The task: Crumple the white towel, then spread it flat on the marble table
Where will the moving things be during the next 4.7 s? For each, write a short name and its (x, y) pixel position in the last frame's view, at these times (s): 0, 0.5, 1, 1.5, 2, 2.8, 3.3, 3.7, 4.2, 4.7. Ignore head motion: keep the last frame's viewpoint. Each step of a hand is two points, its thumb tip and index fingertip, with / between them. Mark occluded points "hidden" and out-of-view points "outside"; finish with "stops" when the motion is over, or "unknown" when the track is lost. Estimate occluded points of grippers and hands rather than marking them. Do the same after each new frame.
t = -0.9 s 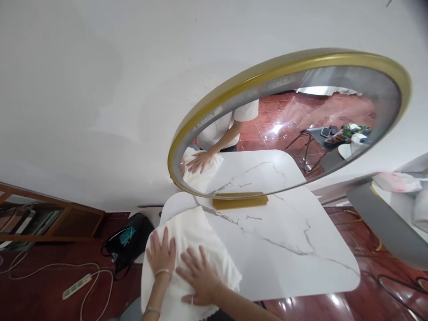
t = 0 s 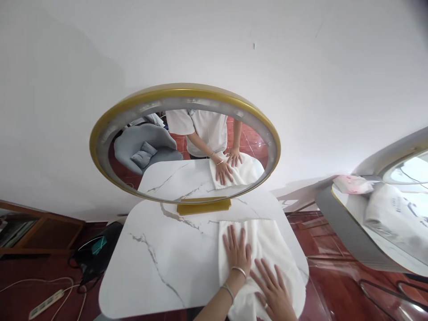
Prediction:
white towel: (259, 266) (265, 259) (260, 222) (261, 224) (249, 259) (250, 254) (249, 254) (222, 205) (203, 141) (193, 141)
left hand: (249, 246)/(244, 229) (256, 246)/(254, 228) (247, 204)/(243, 193) (248, 206)/(245, 195) (230, 242)/(230, 231) (220, 236)/(225, 231) (217, 229)/(218, 229) (160, 171)/(155, 168) (175, 106)/(171, 85) (151, 110)/(154, 92)
right hand: (256, 290)/(249, 272) (267, 254)/(266, 239) (257, 207)/(258, 197) (258, 206)/(262, 196) (264, 249)/(260, 246) (264, 230)/(259, 225) (276, 231)/(273, 231) (292, 173)/(284, 169) (227, 109)/(235, 83) (181, 107)/(183, 87)

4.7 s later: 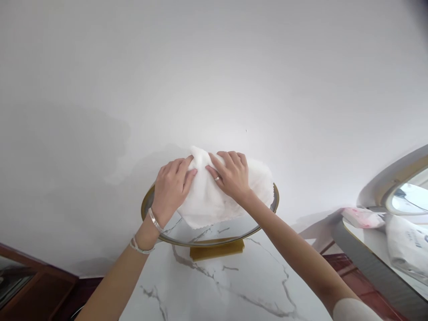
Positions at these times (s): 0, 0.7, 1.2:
white towel: (215, 189) (247, 202) (234, 227)
left hand: (192, 173)/(192, 161) (270, 193)/(278, 194) (253, 228)/(264, 229)
right hand: (208, 169)/(208, 156) (263, 204)/(270, 194) (255, 229)/(261, 219)

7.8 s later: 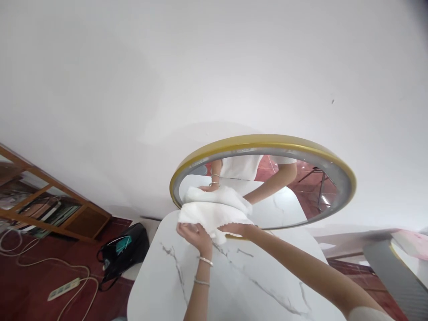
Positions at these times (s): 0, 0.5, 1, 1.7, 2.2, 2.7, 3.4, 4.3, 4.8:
white towel: (214, 214) (240, 161) (289, 198) (261, 262) (264, 266) (265, 268) (263, 264) (261, 272) (285, 276)
left hand: (196, 224)/(192, 221) (222, 160)/(218, 158) (302, 215)/(307, 224) (249, 269)/(256, 266) (251, 274)/(256, 270) (251, 272)/(255, 266) (252, 271)/(257, 266) (239, 249)/(237, 248) (241, 256)/(233, 253)

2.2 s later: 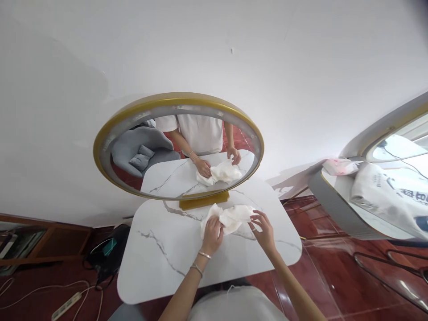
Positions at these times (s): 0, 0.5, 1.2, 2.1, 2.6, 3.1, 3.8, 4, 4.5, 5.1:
white towel: (229, 218) (229, 220) (228, 218) (225, 223) (234, 218) (267, 223) (288, 212) (293, 211) (286, 245) (261, 238)
left hand: (221, 228)/(224, 224) (221, 227)/(224, 221) (221, 226)/(225, 221) (207, 213)/(206, 214) (198, 216)/(194, 217) (214, 216)/(209, 217) (234, 202)/(225, 203) (237, 206)/(233, 200) (227, 205)/(224, 202) (247, 212)/(243, 201)
right hand: (251, 222)/(251, 219) (248, 225)/(245, 225) (246, 224)/(243, 223) (248, 209)/(249, 211) (273, 200)/(273, 199) (319, 203)/(319, 203) (340, 185)/(332, 183) (355, 188)/(335, 188) (329, 190)/(318, 184) (263, 212)/(260, 201)

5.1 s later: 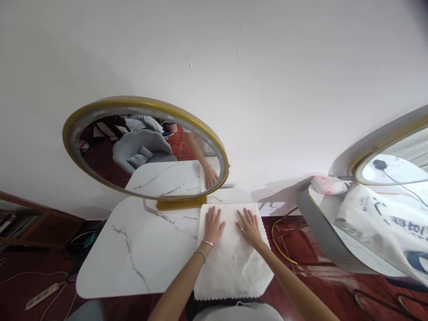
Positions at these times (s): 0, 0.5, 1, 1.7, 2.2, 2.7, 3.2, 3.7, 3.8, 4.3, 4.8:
white towel: (231, 251) (234, 229) (230, 224) (235, 244) (228, 225) (234, 225) (235, 249) (226, 251) (220, 253) (224, 253) (218, 252)
left hand: (223, 222)/(221, 210) (223, 202)/(223, 194) (224, 192)/(222, 189) (227, 217)/(227, 206) (220, 197)/(218, 189) (229, 198)/(227, 188) (231, 221)/(230, 209) (214, 223)/(212, 211) (206, 225)/(204, 213) (229, 275)/(227, 252) (222, 280)/(220, 256)
right hand: (238, 223)/(238, 212) (236, 205)/(235, 195) (227, 195)/(226, 188) (238, 226)/(236, 213) (231, 206)/(229, 196) (241, 209)/(241, 199) (250, 250)/(250, 233) (236, 250)/(233, 233) (228, 252)/(226, 234) (234, 256)/(230, 239) (229, 259)/(225, 242)

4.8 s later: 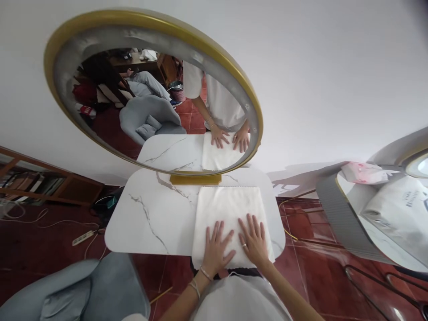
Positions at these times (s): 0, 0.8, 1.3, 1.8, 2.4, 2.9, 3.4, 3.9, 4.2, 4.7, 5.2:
white towel: (231, 226) (199, 226) (197, 223) (193, 217) (185, 219) (202, 223) (163, 226) (202, 222) (201, 220) (159, 224) (148, 205)
left hand: (234, 250)/(233, 231) (177, 193)/(178, 192) (198, 196)/(197, 185) (190, 188)/(194, 183) (189, 195)/(185, 181) (203, 208)/(202, 194) (159, 239)/(158, 223) (195, 234)/(195, 217) unknown
right hand: (241, 234)/(239, 219) (223, 191)/(226, 190) (208, 194)/(210, 184) (201, 192)/(204, 180) (193, 196)/(192, 185) (213, 201)/(214, 190) (173, 209)/(171, 201) (213, 216)/(217, 202) (214, 222)/(218, 208) (178, 208)/(175, 196) (160, 184)/(166, 175)

